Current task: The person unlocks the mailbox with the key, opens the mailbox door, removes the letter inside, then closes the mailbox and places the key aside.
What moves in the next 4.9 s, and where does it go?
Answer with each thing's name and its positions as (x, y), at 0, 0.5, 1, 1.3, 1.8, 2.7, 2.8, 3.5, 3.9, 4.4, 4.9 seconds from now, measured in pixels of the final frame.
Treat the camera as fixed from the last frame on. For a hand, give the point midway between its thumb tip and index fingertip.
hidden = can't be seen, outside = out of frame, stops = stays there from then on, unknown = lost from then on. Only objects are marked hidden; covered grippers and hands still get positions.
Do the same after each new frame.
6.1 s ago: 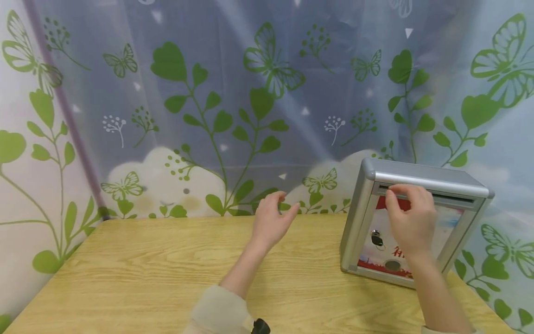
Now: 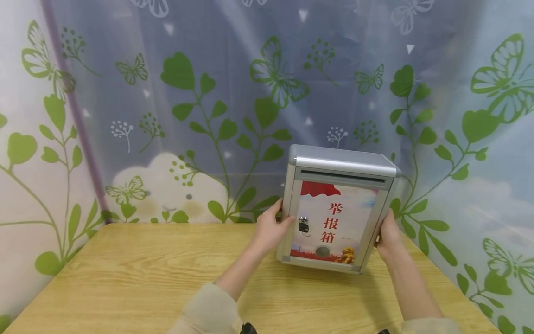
silver mailbox with red and white door: (335, 212) (318, 211) (299, 210) (289, 213) (286, 220) stops
black-headed keys: (304, 226) (287, 228) (270, 230) (262, 232) (261, 239) stops
left hand: (287, 204) (272, 206) (256, 208) (247, 212) (246, 218) (247, 220) (248, 220) (239, 204) (242, 178) (263, 180) (260, 180)

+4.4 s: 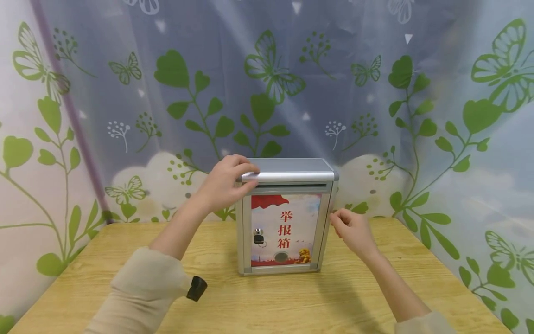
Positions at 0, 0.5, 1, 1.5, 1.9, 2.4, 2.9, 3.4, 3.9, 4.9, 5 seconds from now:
right hand: (327, 218) (292, 241) (265, 242) (259, 239) stops

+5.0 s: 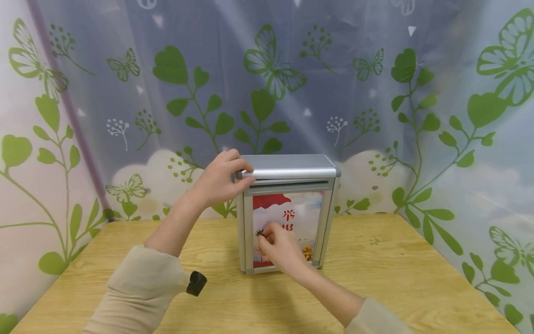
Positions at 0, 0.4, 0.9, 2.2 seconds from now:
black-headed keys: (262, 235) (263, 239) (270, 255) (313, 282)
right hand: (261, 235) (262, 241) (270, 251) (312, 274)

